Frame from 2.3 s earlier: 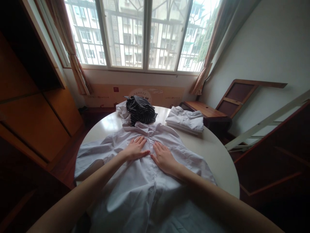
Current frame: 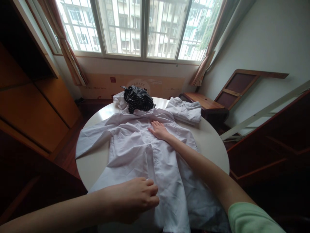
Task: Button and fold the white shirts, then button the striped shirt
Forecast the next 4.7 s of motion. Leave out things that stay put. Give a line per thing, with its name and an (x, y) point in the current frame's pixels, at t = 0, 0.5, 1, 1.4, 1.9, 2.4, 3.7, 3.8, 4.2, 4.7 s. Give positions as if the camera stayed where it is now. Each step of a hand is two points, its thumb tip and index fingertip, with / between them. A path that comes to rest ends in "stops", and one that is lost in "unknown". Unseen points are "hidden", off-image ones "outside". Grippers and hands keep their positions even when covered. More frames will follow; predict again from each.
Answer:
left hand: (146, 208)/(151, 208) (156, 224)/(156, 208) (156, 229)/outside (159, 147)/(157, 146) (146, 128)/(148, 128) stops

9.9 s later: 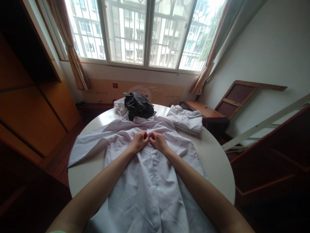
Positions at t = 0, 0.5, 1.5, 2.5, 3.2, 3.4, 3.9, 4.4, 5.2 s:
left hand: (147, 138)/(147, 139) (147, 138)/(147, 139) (147, 138)/(146, 139) (147, 136)/(147, 138) (146, 138)/(147, 138) (147, 137)/(146, 138) (145, 135)/(145, 135) (149, 154)/(148, 146) (146, 142)/(147, 143)
right hand: (151, 139)/(149, 138) (151, 138)/(149, 137) (150, 138)/(149, 138) (150, 137)/(150, 137) (150, 137)/(150, 137) (150, 137)/(150, 137) (153, 136)/(152, 135) (151, 154)/(150, 145) (153, 143)/(150, 143)

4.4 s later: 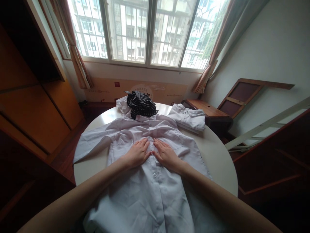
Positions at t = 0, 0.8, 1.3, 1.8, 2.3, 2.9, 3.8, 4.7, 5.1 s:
white long-sleeved button-up shirt: (153, 165) (153, 157) stops
left hand: (152, 152)/(151, 144) (149, 140)/(150, 141) stops
right hand: (154, 152)/(152, 143) (156, 142)/(152, 141) stops

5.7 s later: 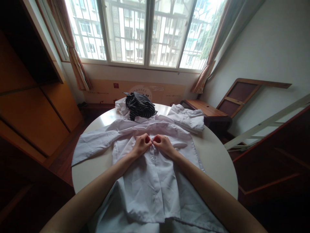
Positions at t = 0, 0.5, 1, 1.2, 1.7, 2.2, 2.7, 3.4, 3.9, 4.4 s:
left hand: (151, 142)/(149, 143) (151, 142)/(150, 143) (151, 142)/(150, 143) (152, 142)/(150, 143) (151, 141)/(150, 142) (151, 141)/(149, 143) (151, 141)/(150, 141) (151, 141)/(151, 139) (150, 139)/(151, 138) (148, 149)/(154, 141)

